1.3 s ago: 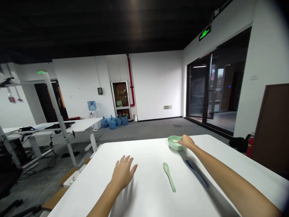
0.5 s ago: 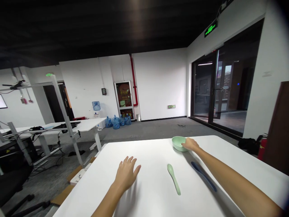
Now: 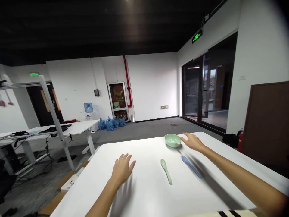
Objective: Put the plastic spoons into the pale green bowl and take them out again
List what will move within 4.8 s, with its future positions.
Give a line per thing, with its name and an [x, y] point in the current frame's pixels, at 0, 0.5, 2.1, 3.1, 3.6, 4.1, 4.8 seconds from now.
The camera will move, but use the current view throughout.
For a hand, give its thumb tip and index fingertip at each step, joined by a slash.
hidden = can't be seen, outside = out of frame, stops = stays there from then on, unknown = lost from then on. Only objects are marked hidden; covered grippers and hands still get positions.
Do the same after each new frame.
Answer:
beige plastic spoon: [177, 143] [177, 143] [177, 143] [174, 140] [173, 139] [175, 164] [175, 168]
right hand: [181, 137]/[182, 134] [188, 150]/[189, 143] [186, 149]/[187, 145] unknown

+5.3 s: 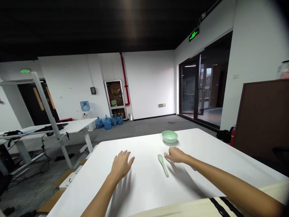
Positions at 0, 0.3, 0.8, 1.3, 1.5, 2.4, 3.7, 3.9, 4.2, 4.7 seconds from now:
pale green plastic spoon: [163, 165] [162, 164] [165, 155] [191, 148] [195, 149] [199, 153] hidden hidden [198, 152] [198, 152]
right hand: [167, 156]/[172, 160] [162, 167]/[167, 168] [167, 157]/[171, 160] [193, 150]/[196, 153] [196, 153]/[199, 154] [203, 157]/[202, 157] [176, 144]/[178, 140] [175, 148]/[175, 143] [176, 150]/[177, 146] [175, 149]/[176, 148]

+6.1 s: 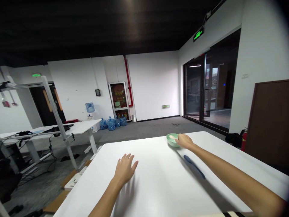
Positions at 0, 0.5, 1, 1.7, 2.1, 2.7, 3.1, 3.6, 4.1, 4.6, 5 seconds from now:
beige plastic spoon: [176, 139] [175, 140] [175, 141] [178, 144] [178, 144] [178, 144] [178, 144] [173, 141] [172, 139] [182, 142] [185, 160]

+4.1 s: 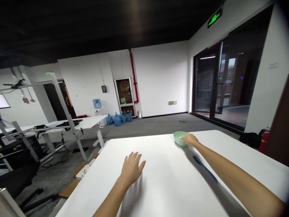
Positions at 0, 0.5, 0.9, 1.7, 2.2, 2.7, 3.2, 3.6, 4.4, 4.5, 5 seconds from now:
beige plastic spoon: [182, 138] [197, 143] [201, 164] [208, 175] [211, 176] [213, 181] stops
blue plastic spoon: [205, 169] [205, 169] [205, 169] [205, 169] [205, 169] [210, 170] [207, 166] [183, 165] [178, 172] stops
right hand: [181, 137]/[185, 138] [195, 145]/[199, 152] [202, 167]/[207, 171] [208, 177]/[207, 174] [206, 178]/[207, 175] [206, 167]/[208, 166] [209, 167]/[208, 166] [184, 167]/[188, 172] [183, 177]/[185, 180] [182, 176]/[186, 180] [181, 156]/[187, 162]

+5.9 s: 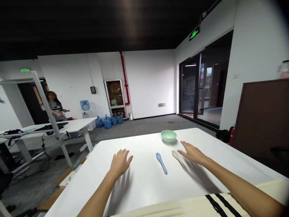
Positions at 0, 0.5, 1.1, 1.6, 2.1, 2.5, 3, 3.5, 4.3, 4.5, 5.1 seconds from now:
right hand: [178, 150]/[180, 142] [179, 151]/[180, 143] [179, 151]/[180, 143] [178, 151]/[180, 143] [179, 151]/[180, 143] [178, 151]/[180, 143] [178, 151]/[180, 143] [178, 151]/[180, 143] [178, 150]/[179, 146] [175, 153]/[180, 155] [180, 161]/[181, 161]

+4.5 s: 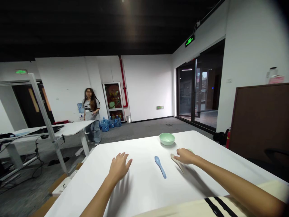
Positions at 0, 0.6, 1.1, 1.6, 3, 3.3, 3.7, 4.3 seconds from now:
beige plastic spoon: [178, 163] [176, 161] [174, 145] [171, 138] [168, 139] [170, 142] stops
right hand: [174, 156]/[179, 158] [179, 165]/[180, 165] [175, 147]/[178, 150] [171, 138]/[172, 140] [167, 135]/[170, 139] [169, 135]/[172, 135] [173, 142]/[174, 138] [175, 152]/[176, 144]

